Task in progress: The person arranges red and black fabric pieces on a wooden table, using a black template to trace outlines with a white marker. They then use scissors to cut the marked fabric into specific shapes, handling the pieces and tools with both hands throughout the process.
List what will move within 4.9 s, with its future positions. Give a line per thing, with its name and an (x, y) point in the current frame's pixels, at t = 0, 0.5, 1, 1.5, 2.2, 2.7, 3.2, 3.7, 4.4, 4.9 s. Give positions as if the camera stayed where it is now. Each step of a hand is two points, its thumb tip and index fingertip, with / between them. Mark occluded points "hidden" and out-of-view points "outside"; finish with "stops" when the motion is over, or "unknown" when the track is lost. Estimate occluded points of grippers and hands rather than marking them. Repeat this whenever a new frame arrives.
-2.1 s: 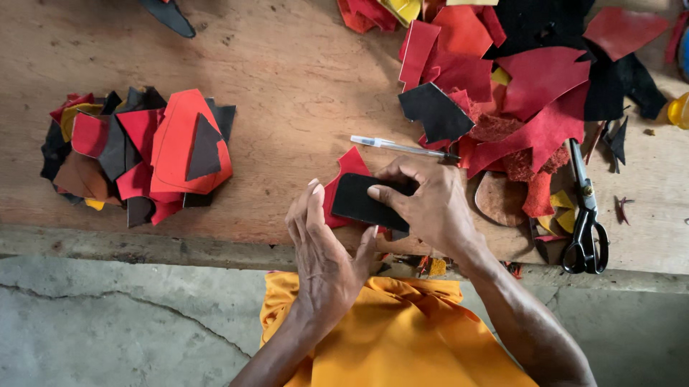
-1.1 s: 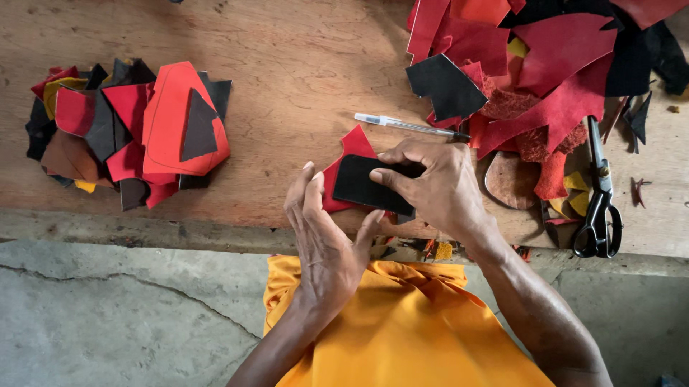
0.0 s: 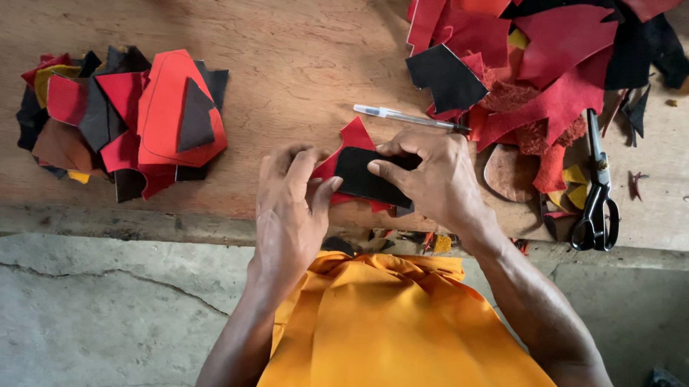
black rounded rectangular template: (375, 177) (373, 177) (374, 179) (371, 173) (370, 172) (367, 177) (362, 173) (365, 168) stops
white marker pen: (409, 118) (409, 118) (409, 118) (409, 118) (409, 118) (409, 118) (398, 110) (455, 133) (428, 138) (454, 150)
red leather piece: (344, 153) (349, 152) (351, 152) (350, 145) (351, 128) stops
left hand: (334, 180)/(324, 151) (337, 185)/(334, 157) (336, 187)/(333, 157) (337, 186)/(329, 152) (332, 183)/(337, 156) (341, 222)/(367, 176) (350, 221)/(380, 172) (357, 208)/(386, 167) (367, 205)/(388, 167) (363, 206)/(385, 164)
right hand: (373, 166)/(383, 154) (373, 165)/(387, 158) (378, 170)/(387, 154) (382, 171)/(385, 146) (376, 193)/(371, 167) (393, 196)/(392, 179) (418, 121)/(413, 101) (413, 141)/(426, 133) (399, 145)/(400, 135) (421, 151)/(423, 141)

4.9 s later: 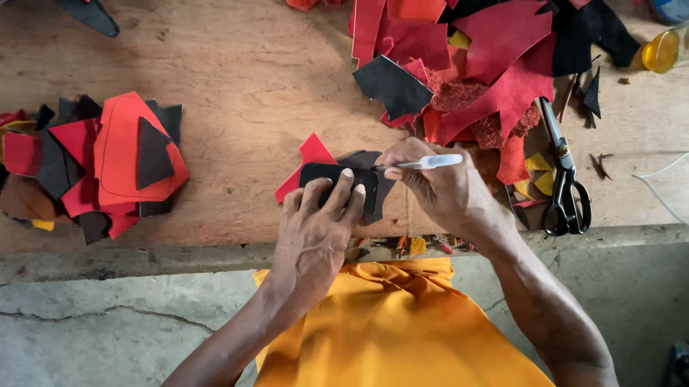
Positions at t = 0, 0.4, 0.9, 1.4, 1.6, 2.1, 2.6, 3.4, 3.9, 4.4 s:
white marker pen: (418, 163) (390, 160) (424, 185) (417, 214) (418, 207) (412, 159) (378, 143) (405, 199) (417, 215) (414, 238)
left hand: (342, 226)/(357, 183) (339, 227)/(359, 183) (338, 227)/(364, 187) (339, 225)/(364, 186) (337, 224)/(364, 185) (336, 227)/(363, 183) (338, 230)/(363, 186) (343, 212)/(360, 196) (334, 199)/(363, 190) (333, 194)/(362, 191)
right hand: (386, 168)/(387, 159) (362, 165)/(361, 158) (398, 186)/(393, 171) (392, 214)/(394, 206) (393, 207)/(395, 199) (393, 168)/(394, 164) (357, 153)/(360, 146) (390, 199)/(388, 193) (393, 214)/(392, 206) (388, 224)/(380, 218)

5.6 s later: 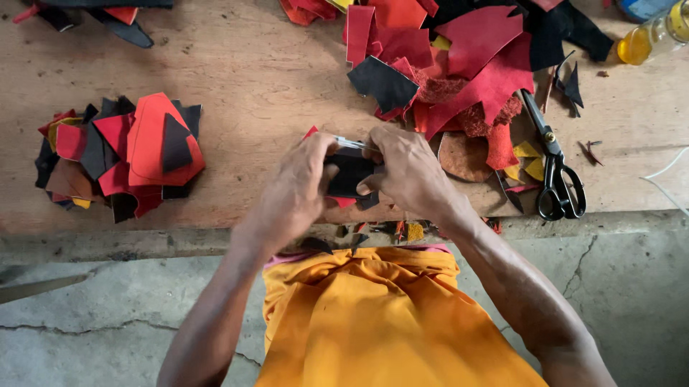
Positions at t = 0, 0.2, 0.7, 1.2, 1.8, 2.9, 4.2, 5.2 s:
black rounded rectangular template: (347, 176) (346, 177) (342, 180) (342, 185) (410, 111) stops
white marker pen: (368, 147) (368, 148) (362, 153) (360, 167) (500, 126) (379, 146) (379, 192) (379, 98)
red leather piece: (334, 193) (334, 193) (334, 193) (334, 193) (335, 182) (316, 173) (312, 169) (309, 168)
left hand: (329, 173)/(334, 144) (322, 166)/(328, 148) (260, 172)/(262, 162) (320, 139)/(339, 137) (341, 181)/(341, 149) (337, 199)/(334, 170) (334, 193)/(333, 175) (328, 194)/(287, 127)
right hand: (361, 191)/(376, 154) (362, 192)/(378, 157) (365, 192)/(380, 161) (365, 196)/(377, 168) (464, 128)/(441, 131) (343, 154)/(350, 149) (353, 198)/(353, 196) (341, 123)/(353, 116)

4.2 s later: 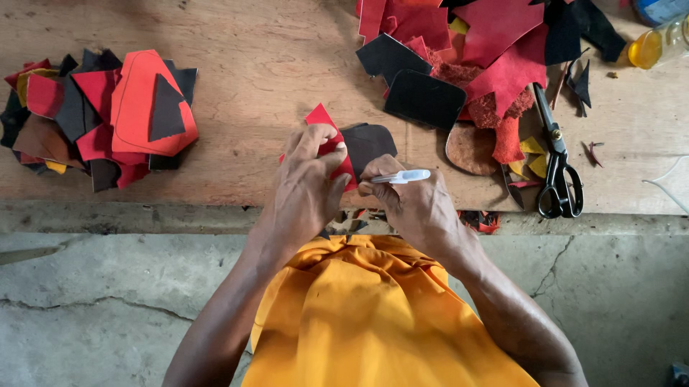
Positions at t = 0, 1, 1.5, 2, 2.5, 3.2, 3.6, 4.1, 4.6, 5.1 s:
white marker pen: (393, 178) (402, 76) (333, 33) (341, 33) stops
red leather piece: (326, 148) (324, 149) (294, 134) (270, 108) stops
dark brown leather piece: (368, 148) (368, 148) (368, 148) (375, 155) (468, 145) (507, 122) (485, 95) (465, 103) (478, 110) (485, 121)
black-handled scissors: (557, 154) (557, 154) (557, 154) (557, 154) (557, 154) (539, 186) (532, 211) (498, 232) (489, 228) (488, 217)
left hand: (345, 177)/(346, 157) (338, 178)/(302, 100) (299, 159)/(276, 109) (369, 166)/(378, 102) (471, 150)/(477, 127) (502, 131)/(496, 110) (475, 93)/(473, 81) (436, 65)/(443, 78) (439, 71)/(461, 86) (489, 141)/(483, 112)
right hand: (367, 183)/(366, 182) (361, 100)/(375, 93) (364, 84)/(368, 56) (422, 199)/(428, 180) (523, 206)/(532, 193) (538, 230)/(529, 216) (555, 264)/(491, 255) (514, 282)/(456, 274) (498, 269)/(451, 270) (485, 258)/(457, 259)

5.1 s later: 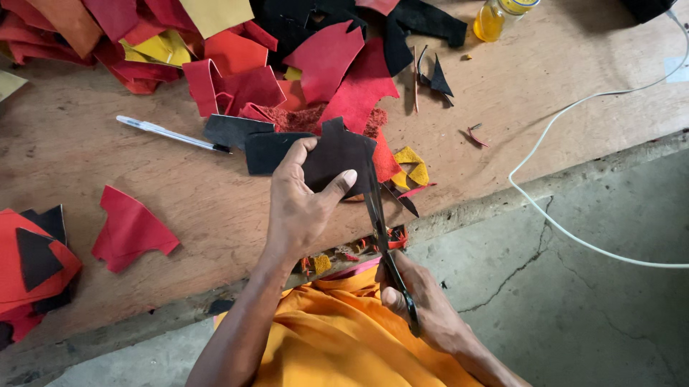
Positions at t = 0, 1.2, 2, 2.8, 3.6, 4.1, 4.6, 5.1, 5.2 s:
dark brown leather piece: (339, 158) (346, 160) (350, 166) (342, 168) (356, 176) (392, 159) (355, 184) (323, 215) (320, 217)
black-handled scissors: (383, 245) (383, 241) (383, 233) (376, 235) (387, 229) (418, 196) (428, 142) stops
left hand: (354, 173)/(338, 148) (359, 176)/(350, 158) (363, 185)/(359, 160) (357, 187)/(352, 161) (373, 197)/(369, 170) (408, 173)/(408, 143) (362, 196)/(354, 176) (308, 229)/(299, 233) (300, 235)/(296, 236)
right hand: (385, 292)/(387, 284) (384, 292)/(388, 291) (377, 280)/(384, 282) (376, 282)/(381, 289) (380, 272)/(383, 277) (399, 228)/(407, 239) (401, 180)/(443, 168) (356, 222)/(354, 220) (351, 226)/(350, 223)

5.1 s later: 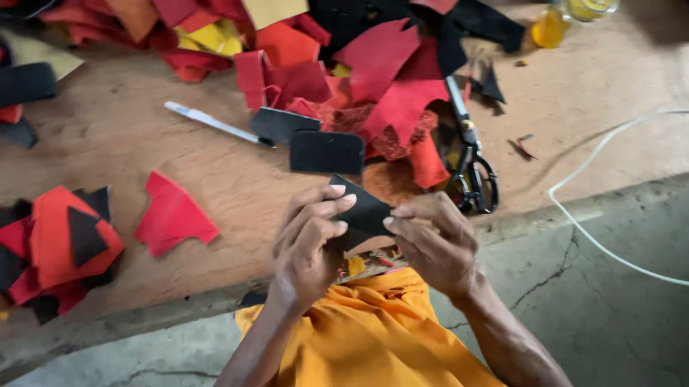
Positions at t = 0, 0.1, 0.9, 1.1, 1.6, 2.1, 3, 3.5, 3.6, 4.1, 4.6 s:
red leather piece: (173, 215) (173, 215) (173, 215) (173, 215) (184, 219) (194, 227) (211, 234) (251, 241) (260, 242) (259, 239) (249, 244)
dark brown leather piece: (358, 213) (355, 214) (326, 207) (328, 206) (325, 196) (326, 209) (330, 208) (327, 202) (326, 202) (320, 211) (322, 222)
left hand: (341, 225)/(334, 228) (333, 230)/(331, 231) (200, 217)/(166, 195) (200, 220)/(146, 195) (213, 220)/(156, 180) (226, 224)/(167, 194) (232, 219)/(222, 204) (253, 223)/(257, 218) (258, 222)/(271, 217) (249, 216)/(256, 202) (232, 208)/(262, 215)
right hand: (389, 222)/(389, 220) (383, 225)/(384, 222) (340, 214)/(334, 192) (343, 214)/(338, 189) (349, 203)/(332, 181) (354, 219)/(332, 192) (349, 221)/(330, 189) (343, 218)/(331, 183) (342, 218)/(329, 184) (339, 225)/(323, 190) (336, 230)/(326, 200)

